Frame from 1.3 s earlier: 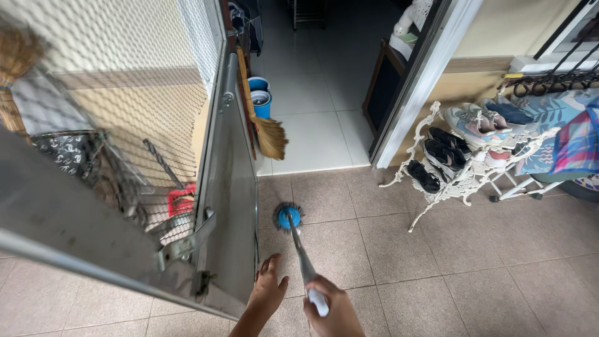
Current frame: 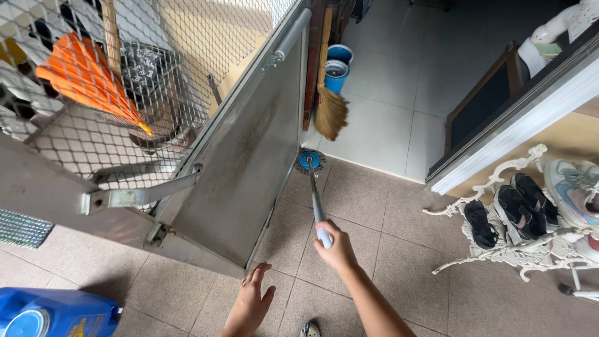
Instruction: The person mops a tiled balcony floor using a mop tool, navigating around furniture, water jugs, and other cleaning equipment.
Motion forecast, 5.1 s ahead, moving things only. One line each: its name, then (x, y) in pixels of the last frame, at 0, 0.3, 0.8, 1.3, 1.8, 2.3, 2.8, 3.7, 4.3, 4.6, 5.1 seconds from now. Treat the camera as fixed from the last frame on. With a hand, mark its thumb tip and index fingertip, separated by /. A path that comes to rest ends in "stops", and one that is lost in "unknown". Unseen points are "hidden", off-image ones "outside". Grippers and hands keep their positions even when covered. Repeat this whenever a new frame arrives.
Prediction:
spin mop with blue head and grey handle: (315, 195) (306, 245) outside outside (393, 313) (364, 334) (383, 226) (407, 232) (407, 214) (389, 259) outside
left hand: (274, 288)/(268, 264) (287, 307)/(286, 280) outside outside outside/(295, 318) (305, 328)/(307, 296) (295, 306)/(292, 276) (353, 255)/(356, 232) (350, 248)/(363, 231) (362, 299)/(386, 281) outside
right hand: (314, 240)/(316, 229) (305, 311)/(306, 295) outside outside outside outside (376, 269)/(382, 255) (402, 289)/(411, 278) (377, 254)/(390, 248) (354, 301)/(371, 294) outside

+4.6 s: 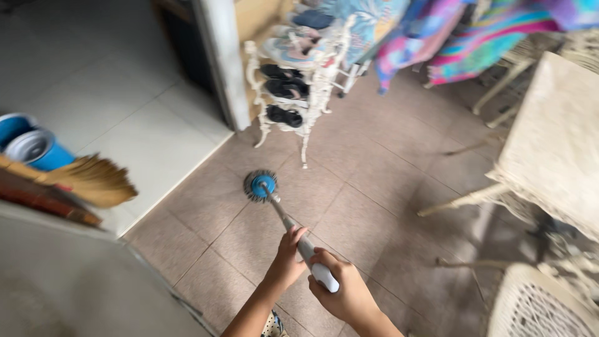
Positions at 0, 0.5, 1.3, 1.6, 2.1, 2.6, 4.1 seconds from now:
spin mop with blue head and grey handle: (287, 222) (431, 328) (479, 298) (466, 298) (356, 279) (262, 198) (203, 124)
left hand: (309, 257)/(302, 228) outside (415, 330)/(420, 297) (383, 314)/(383, 281) (333, 267)/(325, 238) (261, 216)/(246, 192) (221, 145)/(216, 136)
right hand: (314, 281)/(313, 261) outside outside outside/(472, 326) (376, 304)/(374, 286) (250, 181)/(262, 169) (170, 95)/(183, 91)

